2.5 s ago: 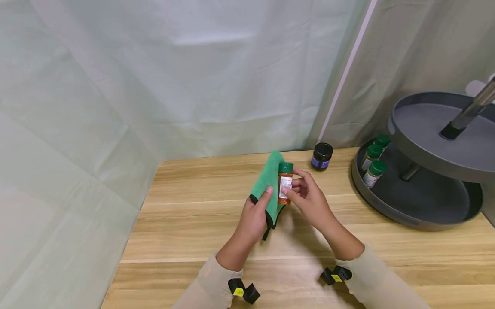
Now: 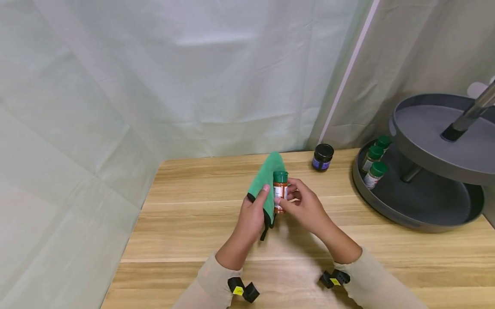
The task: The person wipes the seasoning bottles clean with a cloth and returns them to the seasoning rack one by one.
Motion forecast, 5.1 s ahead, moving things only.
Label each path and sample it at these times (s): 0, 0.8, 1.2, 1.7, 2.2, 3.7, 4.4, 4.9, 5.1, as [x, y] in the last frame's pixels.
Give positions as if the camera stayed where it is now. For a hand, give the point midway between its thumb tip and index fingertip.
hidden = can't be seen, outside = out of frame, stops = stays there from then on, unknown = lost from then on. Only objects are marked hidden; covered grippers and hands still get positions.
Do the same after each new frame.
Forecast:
red spice bottle with green cap: [280, 191] [278, 192] [282, 193] [289, 184] [277, 194] [275, 191] [286, 181] [275, 191] [277, 190]
right hand: [271, 190] [269, 191] [268, 193] [280, 183] [269, 191] [268, 192] [279, 181] [268, 193] [268, 194]

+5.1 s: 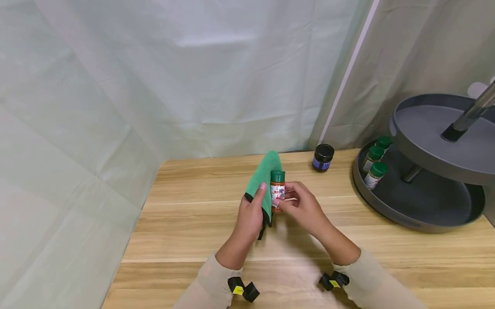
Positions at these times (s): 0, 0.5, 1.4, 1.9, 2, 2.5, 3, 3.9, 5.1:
green cloth with black trim: [263, 181] [270, 183] [266, 182] [268, 184] [266, 183] [264, 181] [270, 185] [266, 182] [272, 190]
red spice bottle with green cap: [278, 191] [288, 180] [282, 186] [284, 181] [282, 183] [278, 191] [288, 179] [281, 188] [295, 181]
left hand: [256, 179] [265, 184] [260, 180] [263, 183] [261, 181] [258, 179] [265, 184] [260, 180] [260, 183]
right hand: [268, 194] [280, 182] [273, 189] [278, 183] [275, 186] [268, 194] [281, 180] [271, 190] [283, 182]

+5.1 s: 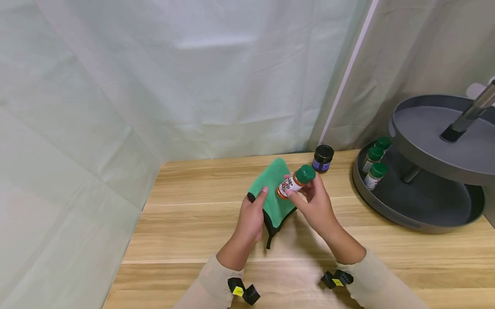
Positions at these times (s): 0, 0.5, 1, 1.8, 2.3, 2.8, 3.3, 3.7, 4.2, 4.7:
green cloth with black trim: [271, 191] [270, 190] [276, 195] [271, 190] [274, 193] [279, 199] [269, 190] [270, 191] [275, 197] [267, 191]
red spice bottle with green cap: [295, 182] [292, 186] [299, 181] [292, 189] [297, 183] [295, 184] [287, 192] [294, 186] [294, 186] [290, 190]
right hand: [282, 183] [277, 186] [284, 180] [278, 189] [282, 182] [280, 184] [273, 192] [278, 187] [279, 185] [275, 190]

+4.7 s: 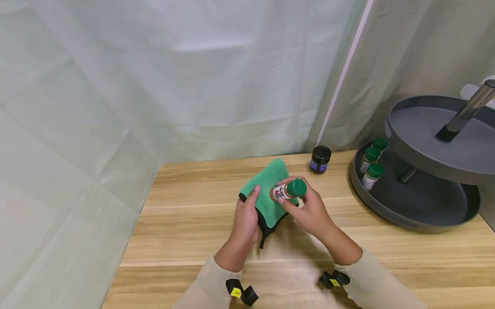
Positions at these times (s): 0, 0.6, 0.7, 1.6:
red spice bottle with green cap: [288, 191] [293, 185] [290, 186] [304, 177]
right hand: [273, 191] [277, 186] [276, 187] [294, 175]

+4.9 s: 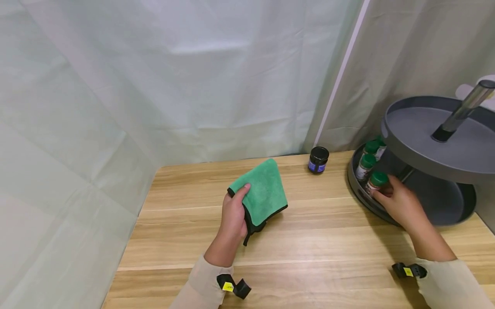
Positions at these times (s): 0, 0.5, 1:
right hand: [369, 185] [374, 170] [348, 167]

